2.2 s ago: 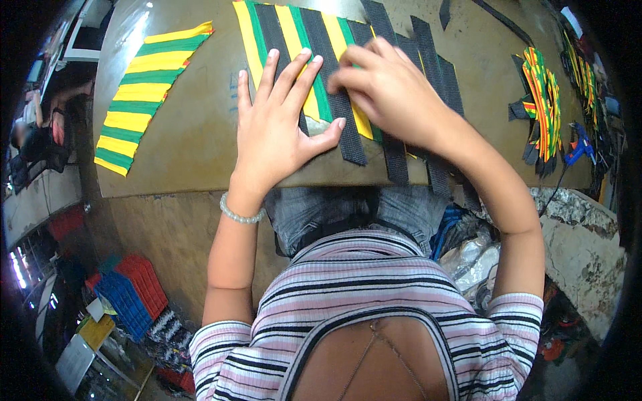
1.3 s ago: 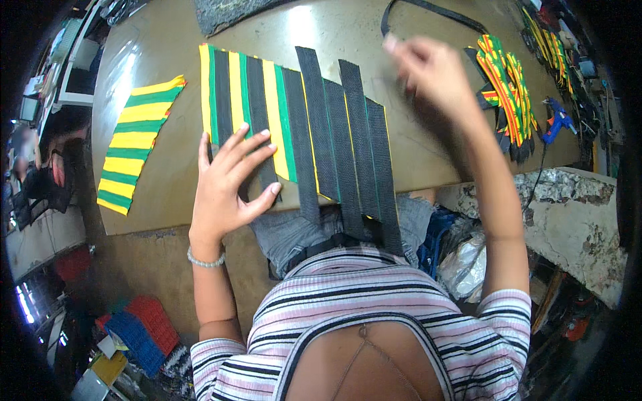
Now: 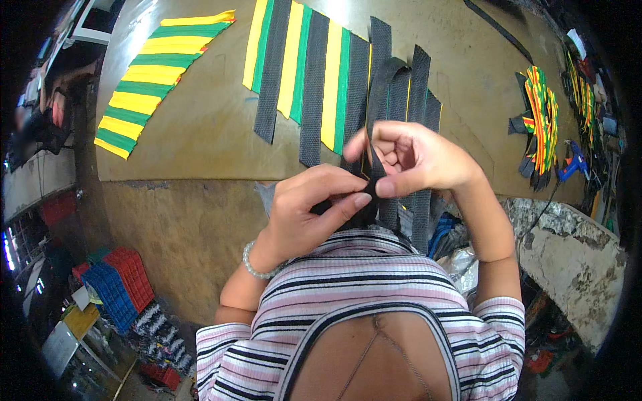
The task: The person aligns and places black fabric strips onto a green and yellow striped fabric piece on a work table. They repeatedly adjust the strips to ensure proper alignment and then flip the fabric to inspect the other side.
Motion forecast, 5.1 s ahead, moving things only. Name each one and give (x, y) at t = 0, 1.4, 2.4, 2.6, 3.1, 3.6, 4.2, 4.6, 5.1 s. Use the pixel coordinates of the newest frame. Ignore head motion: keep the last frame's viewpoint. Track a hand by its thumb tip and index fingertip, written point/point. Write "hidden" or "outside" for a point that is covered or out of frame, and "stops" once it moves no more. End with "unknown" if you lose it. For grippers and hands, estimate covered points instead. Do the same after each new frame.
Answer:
black webbing strip: (376, 105) (396, 120) (387, 120) (387, 120) (388, 121) (383, 119) (337, 85) stops
left hand: (363, 196)/(360, 183) (290, 393)/(312, 382) (300, 144)/(302, 126) (310, 152)/(311, 135) (314, 152)/(314, 136) (316, 163)/(332, 143) stops
right hand: (372, 189)/(358, 161) (335, 114)/(335, 106) (331, 117)/(330, 109) (331, 119)/(330, 110) (332, 118)/(333, 110) (334, 117)/(333, 105) (331, 49)/(352, 49) (337, 51)/(355, 52) (331, 52)/(347, 49)

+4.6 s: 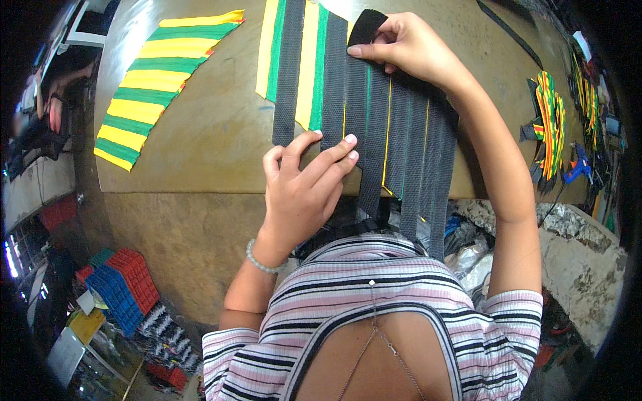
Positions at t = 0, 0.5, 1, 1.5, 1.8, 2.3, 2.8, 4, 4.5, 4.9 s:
black webbing strip: (356, 92) (357, 93) (359, 93) (360, 79) (361, 75) (362, 77) (360, 77) (372, 95) stops
black webbing strip: (512, 33) (512, 33) (512, 33) (512, 33) (512, 33) (512, 33) (512, 33) (522, 42) outside (462, 48)
left hand: (336, 175)/(350, 155) (334, 176)/(350, 155) (338, 169)/(352, 154) (350, 126)/(359, 72) (349, 129)/(362, 75) unknown
right hand: (352, 55)/(371, 56) (348, 56)/(364, 54) (347, 56)/(355, 48) (353, 35)/(369, 36) (355, 34)/(372, 31) (357, 35)/(369, 30) (362, 24)/(372, 14) (479, 15)/(478, 2) (487, 4)/(474, 7) (485, 70)/(436, 10)

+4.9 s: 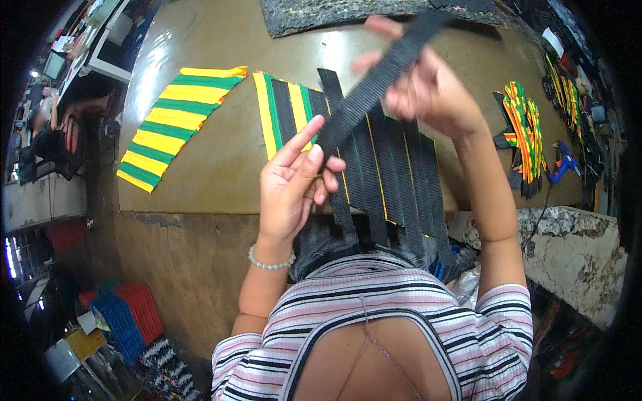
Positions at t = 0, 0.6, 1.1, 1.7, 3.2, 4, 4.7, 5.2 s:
green and yellow striped fabric panel with black strips and patterned reverse: (351, 148) (351, 148) (351, 148) (351, 148) (382, 179) (378, 177) (377, 181) (388, 176)
black webbing strip: (381, 80) (362, 107) (334, 76) (319, 97) (523, 95) (361, 132) (355, 140) (367, 159)
left hand: (318, 149)/(315, 116) (324, 181)/(328, 177) (270, 231)/(268, 248) (307, 221)/(301, 192) (350, 150)/(348, 139) (347, 141)/(345, 146) (342, 138)/(330, 120) (344, 180)/(348, 163)
right hand: (403, 90)/(368, 57) (340, 147)/(336, 138) (322, 107)/(323, 104) (309, 142)/(319, 139) (492, 109)/(485, 110) (368, 139)/(367, 127) (361, 140)/(364, 126) (372, 135)/(365, 129)

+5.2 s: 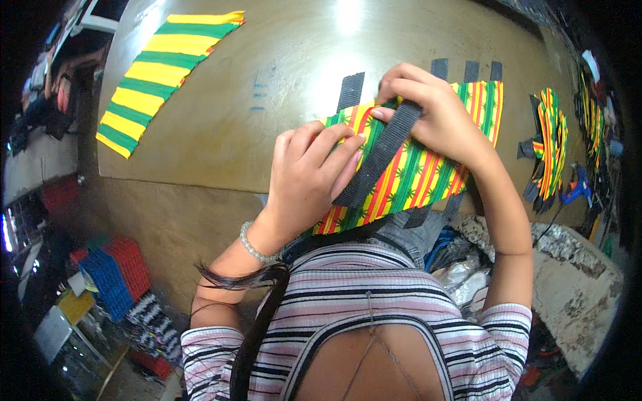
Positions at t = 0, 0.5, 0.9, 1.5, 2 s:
black webbing strip: (386, 145) (396, 146) (396, 145) (402, 152) (403, 144)

